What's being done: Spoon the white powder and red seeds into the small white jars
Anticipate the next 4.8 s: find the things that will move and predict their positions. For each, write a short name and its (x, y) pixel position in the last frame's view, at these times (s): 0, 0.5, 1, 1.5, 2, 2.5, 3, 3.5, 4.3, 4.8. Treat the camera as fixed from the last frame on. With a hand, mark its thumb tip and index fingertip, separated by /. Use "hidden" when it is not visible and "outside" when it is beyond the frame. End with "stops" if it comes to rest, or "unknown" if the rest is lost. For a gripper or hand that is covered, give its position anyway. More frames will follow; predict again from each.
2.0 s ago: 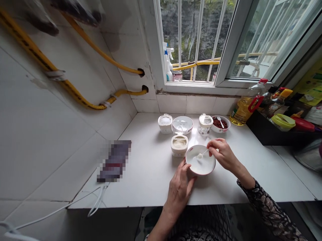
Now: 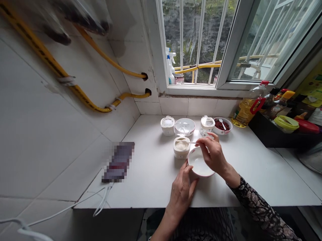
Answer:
small white plastic spoon: (190, 143) (197, 160) (205, 159) (204, 149) (191, 142) (211, 157) (210, 171) (211, 165) (191, 143) (198, 142)
left hand: (192, 177)/(193, 167) (194, 177)/(192, 165) (193, 177)/(191, 165) (193, 177)/(191, 165) (193, 177)/(191, 164) (194, 176)/(195, 170) (194, 177)/(197, 174) (194, 176)/(196, 173) stops
right hand: (200, 143)/(196, 145) (205, 154)/(202, 159) (212, 151)/(211, 154) (214, 143)/(213, 144) (200, 142)/(196, 145) (219, 151)/(216, 155) (220, 164)/(216, 169) (222, 159)/(220, 162) (200, 143)/(196, 144) (209, 141)/(207, 142)

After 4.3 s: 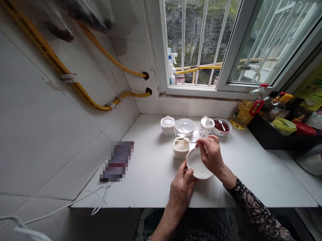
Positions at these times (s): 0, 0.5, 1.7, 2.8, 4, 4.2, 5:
small white plastic spoon: (191, 143) (198, 143) (205, 168) (207, 160) (194, 142) (202, 144) (198, 167)
right hand: (200, 143)/(196, 144) (209, 141)/(207, 142) (213, 163)/(210, 168) (219, 156)/(217, 158) (205, 141)/(203, 142) (214, 144)/(212, 145) (211, 169)/(203, 171)

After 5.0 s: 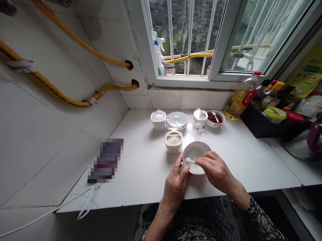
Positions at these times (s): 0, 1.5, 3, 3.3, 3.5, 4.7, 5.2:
small white plastic spoon: (191, 161) (203, 166) (201, 152) (198, 140) (185, 133) (199, 162) (201, 158)
right hand: (204, 161)/(196, 164) (216, 164)/(209, 166) (212, 150)/(211, 151) (209, 138)/(208, 138) (197, 136)/(193, 136) (209, 157)/(205, 161) (213, 155)/(211, 156)

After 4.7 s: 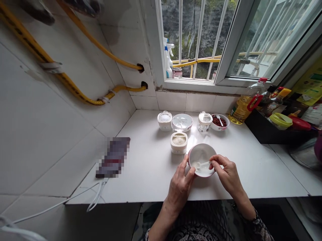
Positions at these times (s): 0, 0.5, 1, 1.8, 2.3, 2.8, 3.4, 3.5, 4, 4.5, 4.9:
small white plastic spoon: (203, 164) (205, 161) (205, 155) (187, 136) (204, 152) (206, 159) (209, 172) (216, 162) (208, 175) (215, 163) (212, 174)
white ceramic bowl of white powder: (203, 160) (201, 159) (200, 158) (197, 158) (201, 159) (203, 161) (204, 162) (203, 161) (204, 162) stops
right hand: (212, 160)/(209, 163) (217, 158)/(215, 159) (217, 153)/(215, 154) (196, 140)/(189, 141) (214, 150)/(212, 150) (217, 157)/(211, 159) (221, 169)/(215, 169) (222, 170)/(216, 169) (221, 180)/(211, 177) (225, 174)/(216, 171) (225, 178)/(215, 176)

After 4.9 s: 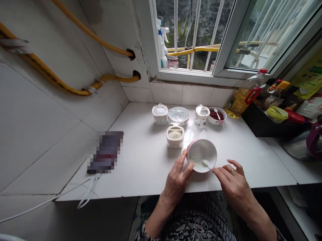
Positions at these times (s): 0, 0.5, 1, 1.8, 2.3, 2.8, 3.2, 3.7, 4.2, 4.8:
small white plastic spoon: (208, 167) (209, 153) (196, 162) (203, 157) (202, 149) (190, 127) (181, 131) (203, 148) (199, 158) (204, 162)
white ceramic bowl of white powder: (202, 156) (200, 155) (200, 155) (199, 154) (196, 152) (195, 150) (193, 150) (199, 153) (200, 155) (201, 155)
left hand: (187, 166)/(193, 164) (189, 166)/(192, 163) (189, 166)/(192, 161) (189, 165)/(191, 162) (188, 163)/(189, 159) (188, 162)/(189, 158) (188, 162)/(189, 158) (189, 164)/(191, 160) (190, 166)/(193, 162) (190, 166)/(194, 164)
right hand: (222, 170)/(211, 168) (221, 162)/(210, 160) (210, 164)/(200, 164) (215, 155)/(212, 157) (215, 149)/(212, 149) (200, 128)/(197, 128) (192, 137)/(186, 136) (213, 149)/(209, 147) (213, 159)/(203, 159) (215, 159)/(210, 161)

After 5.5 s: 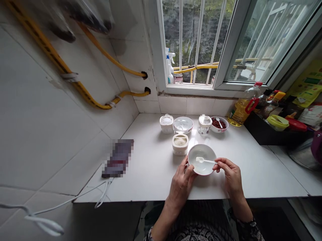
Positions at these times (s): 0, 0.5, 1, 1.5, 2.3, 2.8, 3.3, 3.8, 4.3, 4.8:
small white plastic spoon: (206, 161) (201, 143) (193, 142) (209, 155) (207, 171) (212, 178) (209, 173) (207, 169) (209, 166) (207, 161)
right hand: (217, 161)/(215, 161) (212, 143)/(209, 143) (204, 147)/(199, 145) (217, 161)/(212, 158) (219, 172)/(211, 174) (221, 174)/(213, 176) (221, 173)/(213, 175) (218, 167)/(213, 167) (221, 164)/(218, 166) (219, 160)/(217, 161)

